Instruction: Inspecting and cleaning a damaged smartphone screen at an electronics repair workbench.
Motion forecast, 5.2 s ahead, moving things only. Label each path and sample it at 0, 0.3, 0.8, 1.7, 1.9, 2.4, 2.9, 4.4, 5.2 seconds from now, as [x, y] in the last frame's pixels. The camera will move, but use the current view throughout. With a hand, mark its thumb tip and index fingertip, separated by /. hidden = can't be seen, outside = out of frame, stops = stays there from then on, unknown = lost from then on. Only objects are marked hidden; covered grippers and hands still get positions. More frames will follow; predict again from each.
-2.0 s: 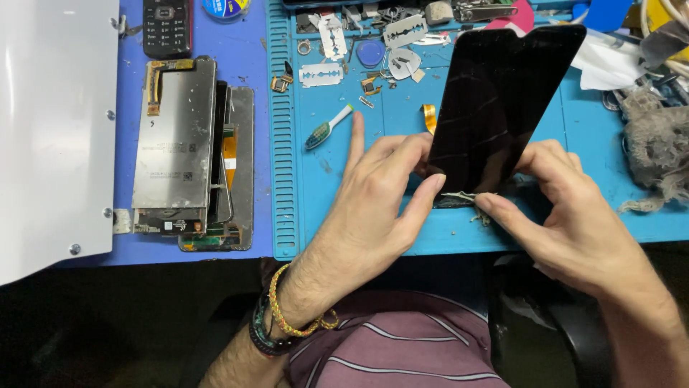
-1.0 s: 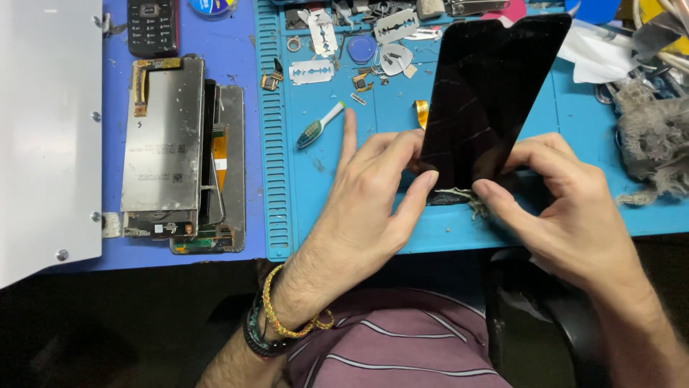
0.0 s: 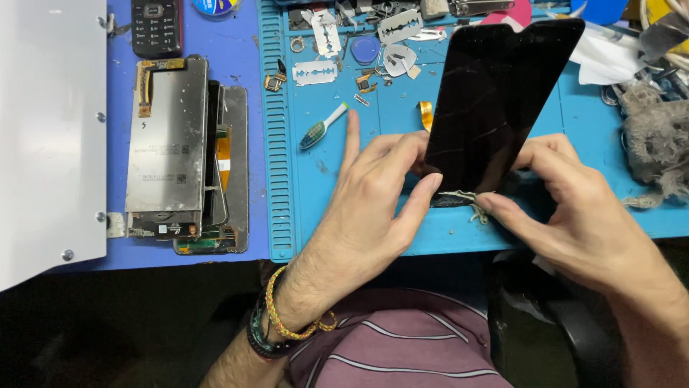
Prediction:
left hand: [435, 179]/[432, 167] [436, 179]/[434, 163] [435, 180]/[431, 166] [445, 182]/[429, 161] [446, 192]/[427, 154] [468, 214]/[434, 148] [447, 197]/[430, 154] [438, 219]/[435, 147] [426, 217]/[432, 153]
right hand: [489, 204]/[492, 178] [510, 182]/[506, 167] [491, 207]/[498, 187] [482, 199]/[497, 176] [487, 178]/[504, 159] [463, 199]/[489, 165] [481, 180]/[486, 161] [455, 207]/[480, 157] [455, 214]/[481, 155]

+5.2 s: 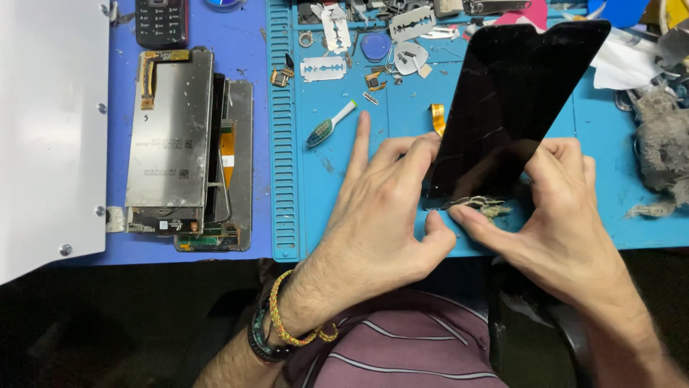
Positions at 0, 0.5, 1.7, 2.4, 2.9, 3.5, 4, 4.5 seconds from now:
left hand: [434, 220]/[442, 154] [431, 222]/[440, 148] [450, 195]/[445, 154] [445, 212]/[442, 141] [444, 212]/[441, 147] [436, 187]/[444, 148] [430, 188]/[441, 156] [436, 186]/[437, 105]
right hand: [461, 216]/[491, 156] [455, 210]/[488, 154] [497, 185]/[512, 161] [471, 211]/[493, 154] [470, 209]/[490, 160] [452, 203]/[501, 157] [454, 216]/[494, 157] [456, 217]/[500, 159]

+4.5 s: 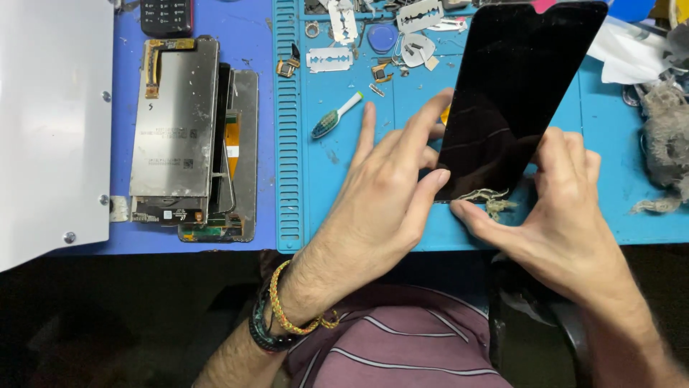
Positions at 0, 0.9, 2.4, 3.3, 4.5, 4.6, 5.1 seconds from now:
black notched smartphone screen: [507, 101] [505, 99] [543, 104] [518, 98] [501, 112] [498, 112] [513, 90]
stringy beige adhesive residue: [490, 200] [497, 212] [535, 209] [516, 205] [517, 203] [515, 204] [518, 184]
left hand: [443, 177]/[446, 94] [446, 162]/[458, 106] [456, 152]/[461, 159] [467, 179]/[446, 188] [462, 188]/[453, 188] [458, 192]/[450, 189] [462, 191]/[451, 200]
right hand: [461, 209]/[507, 151] [518, 167]/[509, 164] [561, 155]/[578, 143] [532, 158]/[539, 142] [527, 154]/[559, 83] [522, 157]/[554, 86] [576, 156]/[556, 124]

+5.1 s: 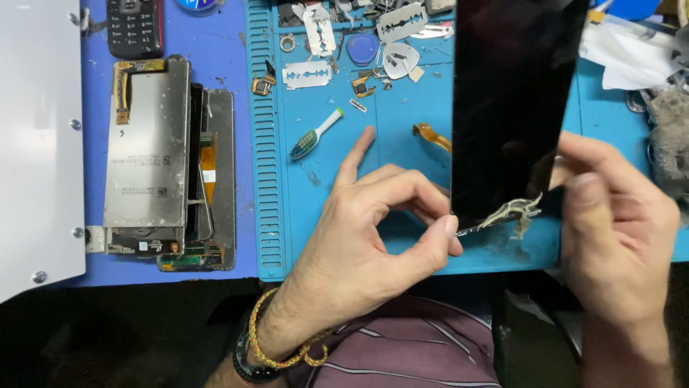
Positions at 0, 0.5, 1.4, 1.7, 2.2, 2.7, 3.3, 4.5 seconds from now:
black notched smartphone screen: [509, 108] [446, 159] [403, 213] [391, 201] [391, 210] [393, 211] [387, 209] [382, 187]
stringy beige adhesive residue: [516, 212] [545, 218] [512, 222] [508, 189] [513, 205] [512, 204] [503, 197] [485, 162]
left hand: [450, 226]/[437, 238] [498, 284]/[465, 186] [511, 320]/[465, 114] [490, 240]/[452, 154] [488, 253]/[467, 153] [488, 254]/[466, 154] [482, 250]/[460, 150] [480, 226]/[451, 126]
right hand: [583, 179]/[562, 137] [571, 179]/[549, 155] [505, 170]/[465, 169] [561, 129]/[510, 122] [535, 163]/[541, 148] [549, 152]/[526, 149] [586, 147]/[565, 152] [473, 195]/[494, 205]

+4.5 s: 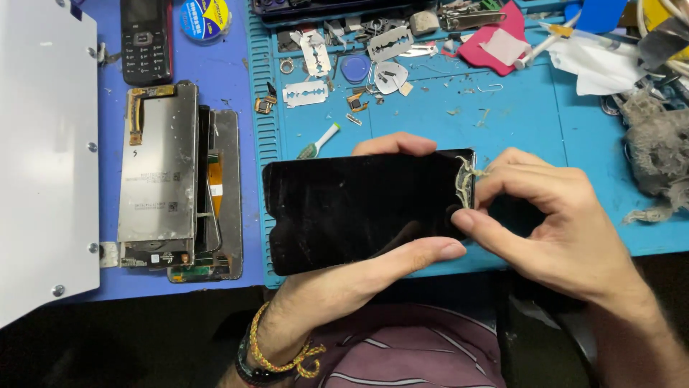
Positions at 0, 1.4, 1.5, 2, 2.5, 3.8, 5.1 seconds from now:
black notched smartphone screen: [369, 208] [371, 216] [369, 216] [368, 213] [375, 216] [374, 216] [379, 222]
left hand: [456, 242]/[426, 151] [454, 232]/[424, 151] [450, 233]/[418, 150] [450, 230]/[420, 151] [450, 230]/[425, 152] [449, 230]/[425, 152] [451, 236]/[433, 158]
right hand: [458, 213]/[478, 221] [469, 212]/[477, 222] [469, 208]/[472, 220] [515, 186]/[478, 220] [458, 207]/[475, 206] [465, 208]/[470, 198] [462, 209]/[467, 201]

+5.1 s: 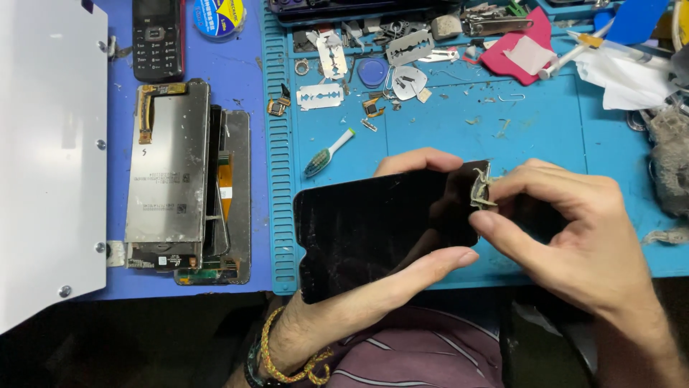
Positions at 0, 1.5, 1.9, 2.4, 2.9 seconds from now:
black notched smartphone screen: [391, 226] [375, 212] [376, 213] [382, 222] [389, 226]
left hand: [470, 247]/[454, 164] [460, 236]/[429, 149] [462, 238]/[434, 154] [465, 244]/[441, 160] [469, 247]/[450, 166]
right hand: [475, 215]/[481, 207] [562, 171]/[552, 202] [511, 194]/[525, 196] [522, 190]/[527, 210] [491, 189]/[493, 193]

